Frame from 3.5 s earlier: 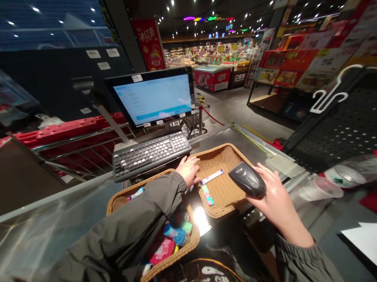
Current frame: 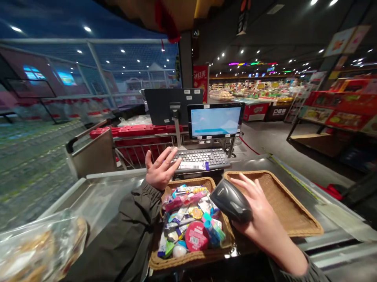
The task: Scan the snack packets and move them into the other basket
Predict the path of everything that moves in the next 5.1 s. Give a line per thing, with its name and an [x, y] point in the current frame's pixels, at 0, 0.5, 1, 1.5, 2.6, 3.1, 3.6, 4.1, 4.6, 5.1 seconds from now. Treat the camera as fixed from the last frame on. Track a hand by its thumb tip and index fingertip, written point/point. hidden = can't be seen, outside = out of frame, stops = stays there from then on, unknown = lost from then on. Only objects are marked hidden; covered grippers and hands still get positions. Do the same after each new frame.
black barcode scanner: [231, 201] [218, 204] [214, 204] [228, 201] [310, 209] [313, 205] [310, 204] [297, 199] [243, 203] [217, 214]
white and purple snack stick: [193, 165] [179, 169] [174, 184] [181, 190] [175, 194] stops
green and pink candy tube: [242, 217] [242, 217] [242, 217] [242, 217] [242, 217] [242, 217] [247, 202] [249, 168] [207, 171] [184, 181]
left hand: [175, 165]/[183, 161] [160, 169]/[166, 164] [163, 187]/[166, 186] [172, 190]/[173, 186] [252, 207]/[259, 209] unknown
right hand: [233, 213]/[227, 194] [219, 217]/[212, 196] [217, 218]/[210, 199] [231, 213]/[224, 194] [306, 218]/[307, 200] [308, 214]/[311, 198] [305, 212]/[309, 197] [294, 209]/[293, 192] [247, 213]/[239, 194] [222, 227]/[211, 202]

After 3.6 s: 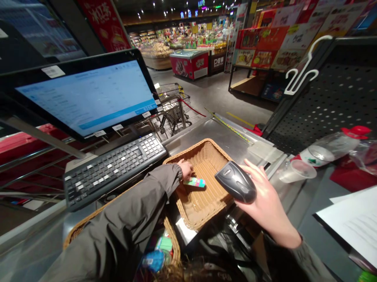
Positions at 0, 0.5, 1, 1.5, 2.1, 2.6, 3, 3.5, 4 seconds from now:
black barcode scanner: [236, 183] [219, 196] [136, 274] outside outside outside outside outside outside
wicker basket of assorted snacks: [133, 243] [133, 243] [133, 243] [133, 243] [133, 243] [133, 243] [133, 243] [133, 243] [122, 267]
green and pink candy tube: [195, 183] [165, 169] [39, 258] outside outside outside outside outside outside
left hand: [192, 176]/[191, 175] [156, 169]/[154, 168] [41, 250]/[51, 244] outside outside outside unknown
right hand: [232, 193]/[234, 175] [218, 209]/[215, 188] outside/[124, 266] outside outside outside outside [218, 213]/[220, 215] [214, 204]/[214, 199]

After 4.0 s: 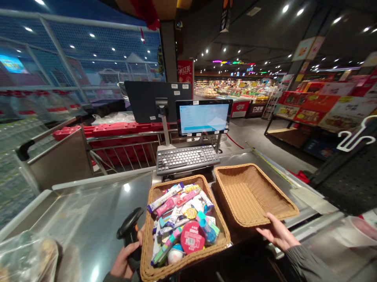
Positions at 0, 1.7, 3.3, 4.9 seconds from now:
black barcode scanner: [130, 226] outside hidden hidden
wicker basket: [253, 194] [167, 241] [173, 214] [173, 214]
wicker basket of assorted snacks: [181, 226] [248, 200] [250, 197] [260, 194]
left hand: [144, 241]/[140, 247] outside unknown
right hand: [259, 216]/[256, 215] [198, 264]/[183, 267] [266, 216]/[263, 214] [264, 185]/[266, 189]

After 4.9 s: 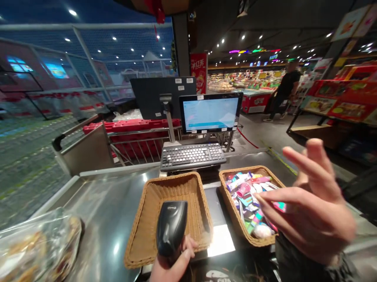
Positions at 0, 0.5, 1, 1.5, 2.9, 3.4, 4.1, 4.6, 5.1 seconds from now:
black barcode scanner: hidden [205, 196] [331, 225] [335, 243] [253, 209] [229, 211] [213, 215] [203, 219] [214, 220]
pink bottle-shaped candy: [243, 189] [243, 189] [243, 189] [243, 189] [229, 173] [208, 174] [180, 195] [176, 227] [178, 242]
right hand: [259, 195]/[259, 201] [219, 238]/[219, 197] [307, 231]/[290, 225] [318, 249]/[314, 244] [256, 221]/[251, 195] [234, 223]/[225, 202] [217, 228]/[210, 208] [209, 232]/[200, 211] [219, 234]/[212, 213]

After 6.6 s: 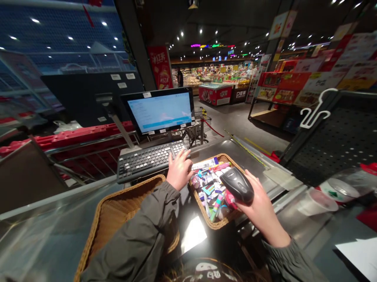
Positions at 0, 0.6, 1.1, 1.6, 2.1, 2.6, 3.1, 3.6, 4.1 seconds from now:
black barcode scanner: [237, 186] [205, 197] [192, 202] [180, 205] [167, 212] [160, 220] [158, 228] [165, 228] [213, 204]
white and purple snack stick: [205, 164] [175, 165] [163, 171] [144, 180] [131, 198] [132, 223] [141, 248] [146, 258] hidden
left hand: [193, 170]/[192, 168] [159, 176]/[158, 173] [146, 182]/[145, 179] [127, 194]/[126, 191] [113, 213]/[113, 210] [117, 238]/[115, 235] [127, 260]/[130, 250] [129, 273]/[135, 256] [173, 217]/[174, 203]
right hand: [234, 195]/[237, 177] [208, 207]/[202, 185] [197, 213]/[189, 191] [186, 217]/[176, 199] [173, 224]/[163, 209] [165, 233]/[157, 217] [165, 241]/[154, 226] [173, 240]/[162, 226] [217, 217]/[211, 200]

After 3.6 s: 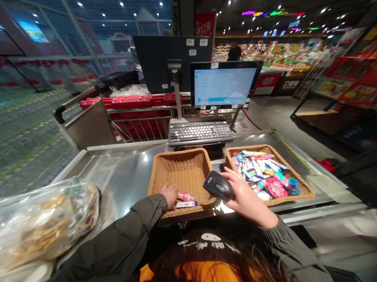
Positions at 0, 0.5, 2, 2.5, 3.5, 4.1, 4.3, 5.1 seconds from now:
black barcode scanner: [219, 186] [265, 182] [281, 179] [269, 177] [245, 164] [224, 169] [218, 171] [257, 176]
colorful striped flat snack packet: hidden hidden [249, 155] [239, 143] [210, 132] [187, 164] [185, 175] [185, 187]
left hand: [175, 209]/[178, 200] [221, 181]/[221, 171] [235, 160]/[236, 154] [227, 150]/[226, 142] [198, 140]/[197, 132] [180, 170]/[180, 165] [179, 179]/[179, 174] [188, 189]/[188, 181]
right hand: [226, 197]/[216, 184] [267, 193]/[263, 178] [279, 190]/[281, 173] [272, 188]/[269, 167] [247, 176]/[243, 155] [228, 180]/[221, 165] [222, 182]/[216, 167] [258, 187]/[258, 168]

